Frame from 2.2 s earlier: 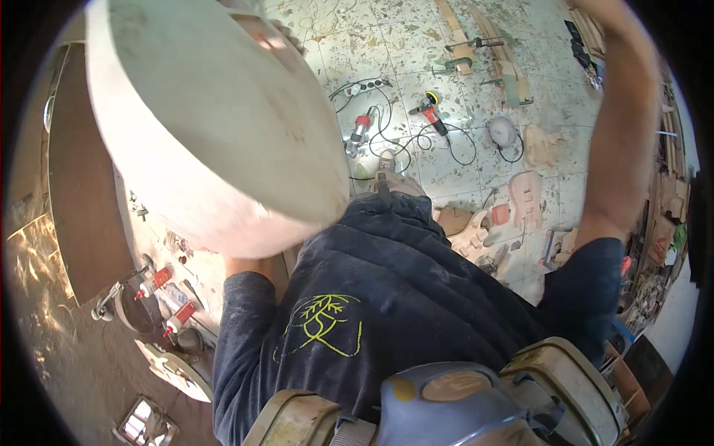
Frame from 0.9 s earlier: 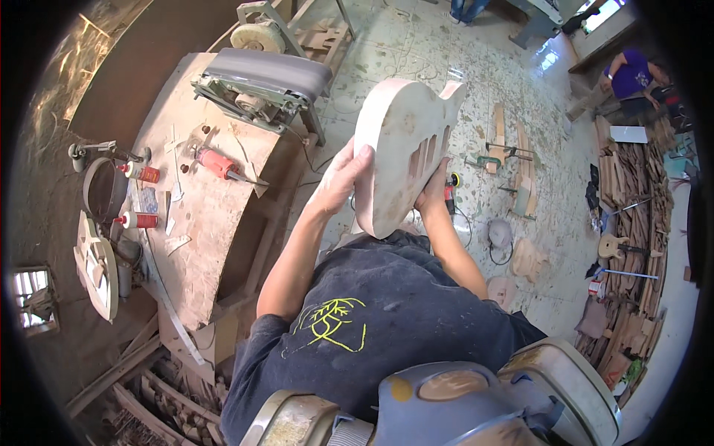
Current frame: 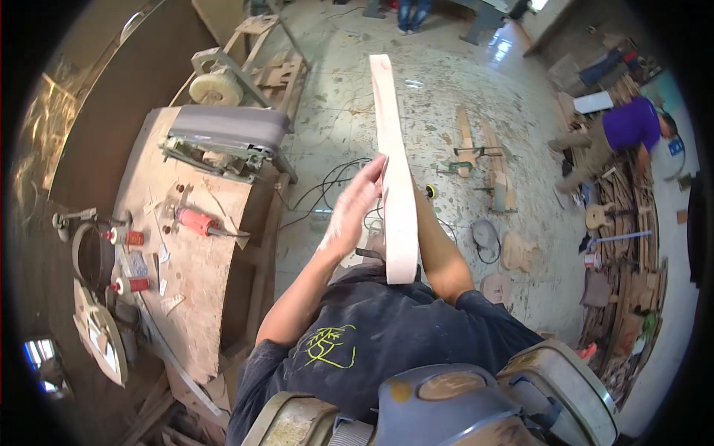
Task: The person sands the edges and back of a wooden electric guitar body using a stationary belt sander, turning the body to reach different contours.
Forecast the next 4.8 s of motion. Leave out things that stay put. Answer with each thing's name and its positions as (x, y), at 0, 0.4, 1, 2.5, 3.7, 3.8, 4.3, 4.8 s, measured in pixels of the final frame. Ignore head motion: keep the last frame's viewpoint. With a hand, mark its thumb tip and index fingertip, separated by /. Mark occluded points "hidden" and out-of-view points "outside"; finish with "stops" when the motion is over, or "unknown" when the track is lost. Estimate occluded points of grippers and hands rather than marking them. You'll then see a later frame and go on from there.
wooden guitar body: (396, 173) (421, 164) (390, 186) (366, 167) (342, 174) (342, 177) (343, 180) (349, 167)
left hand: (360, 184)/(370, 162) (242, 180)/(261, 187) (338, 124)/(352, 117) (292, 169)/(294, 163) (295, 174)/(301, 173) (298, 174)/(304, 173) (305, 173)/(311, 173) (293, 170)/(299, 167)
right hand: (397, 147)/(369, 153) (413, 143)/(389, 149) (397, 151)/(375, 165) (417, 185)/(396, 151) (361, 174)/(346, 151) (357, 175)/(341, 151) (346, 177)/(336, 157) (369, 170)/(349, 142)

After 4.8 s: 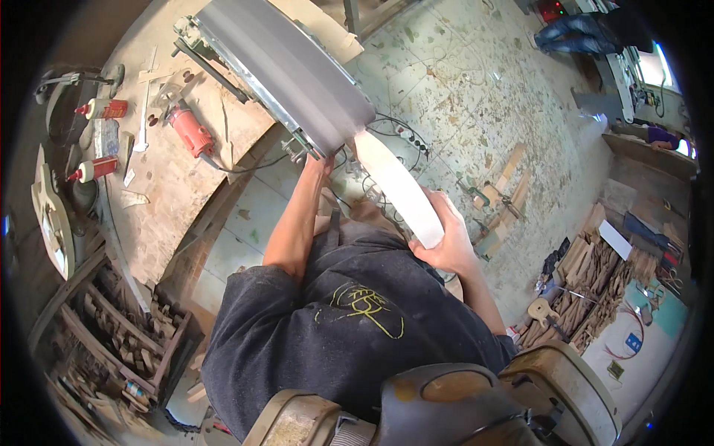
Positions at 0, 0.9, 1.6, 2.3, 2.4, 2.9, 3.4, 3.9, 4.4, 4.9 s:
wooden guitar body: (395, 187) (422, 211) (400, 186) (386, 178) (384, 183) (384, 181) (384, 175) (420, 202) (446, 223) (405, 188)
left hand: (334, 123)/(342, 119) (344, 139)/(346, 127) (329, 123)/(335, 118) (344, 145)/(353, 146) (347, 154)/(357, 157) (361, 159)/(372, 162) (337, 138)/(348, 134) (337, 136)/(345, 127) (355, 150)/(363, 144) (325, 126)/(334, 120)
right hand: (415, 242)/(420, 190) (448, 292)/(467, 239) (420, 249)/(428, 203) (387, 208)/(393, 171) (381, 201)/(389, 174) (379, 195)/(389, 177) (408, 234)/(413, 184) (448, 284)/(458, 226) (468, 315)/(480, 266) (426, 263)/(433, 210)

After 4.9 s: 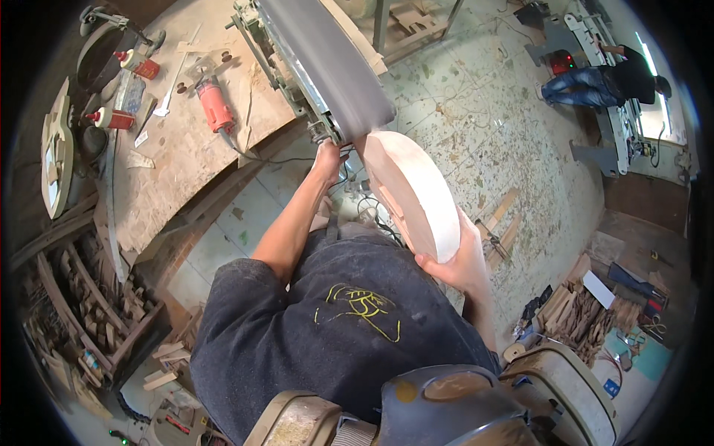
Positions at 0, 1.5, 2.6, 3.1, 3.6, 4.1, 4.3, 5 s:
wooden guitar body: (407, 194) (390, 197) (408, 223) (427, 222) (409, 197) (425, 209) (420, 199) (400, 184)
left hand: (340, 131)/(348, 129) (360, 182)/(371, 185) (357, 165)/(361, 161) (362, 150)/(366, 145) (345, 131)/(350, 127) (357, 139)/(359, 134) (351, 134)/(356, 129) (344, 125)/(347, 121)
right hand: (423, 256)/(434, 207) (377, 190)/(389, 179) (440, 301)/(449, 252) (449, 301)/(462, 253) (429, 263)/(443, 211) (447, 285)/(459, 232) (437, 270)/(447, 224) (418, 231)/(427, 190)

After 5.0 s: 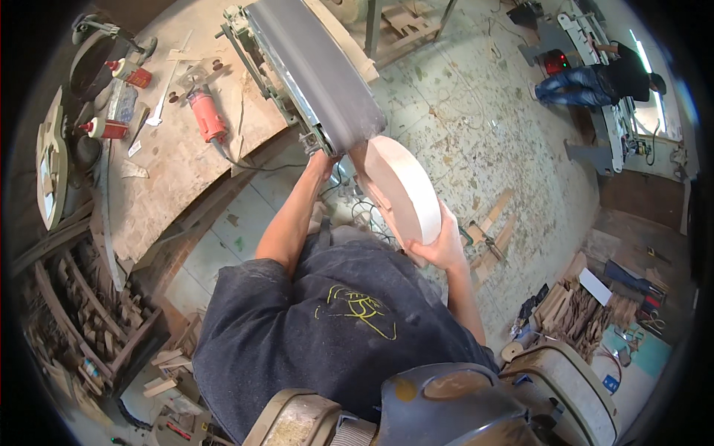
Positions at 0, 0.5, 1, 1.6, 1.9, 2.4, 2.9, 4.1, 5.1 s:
wooden guitar body: (393, 192) (383, 191) (390, 194) (426, 224) (401, 203) (387, 194) (383, 200) (450, 236) (404, 197)
left hand: (336, 132)/(339, 127) (340, 147)/(342, 145) (337, 145)/(340, 145) (354, 153)/(358, 145) (333, 139)/(338, 133) (336, 149)/(340, 146) (346, 175)/(356, 179) (365, 166)/(370, 162) (341, 148)/(342, 142)
right hand: (410, 240)/(419, 198) (394, 229)/(406, 192) (404, 239)/(410, 192) (443, 301)/(461, 240) (412, 264)/(430, 212) (397, 230)/(409, 193) (373, 196)/(380, 174) (476, 318)/(485, 262) (416, 243)/(425, 197)

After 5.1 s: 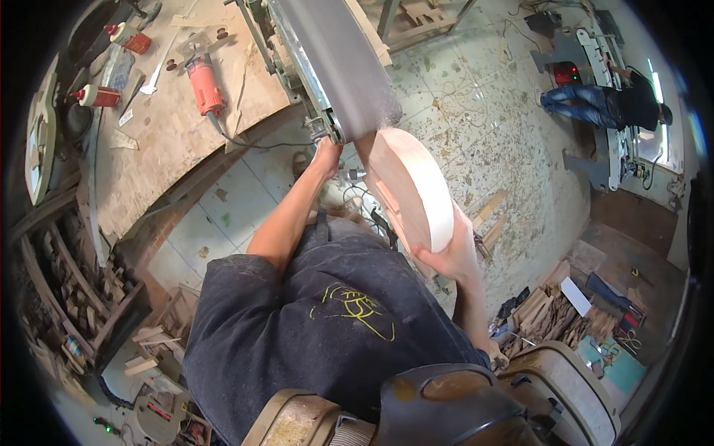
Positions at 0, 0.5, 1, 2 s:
wooden guitar body: (405, 192) (385, 189) (393, 200) (465, 246)
left hand: (343, 132)/(345, 126) (337, 142)/(342, 143) (380, 156)/(394, 173) (399, 244)/(422, 214)
right hand: (417, 244)/(431, 198) (383, 192)/(393, 161) (388, 245)/(414, 207) (512, 251)/(517, 216)

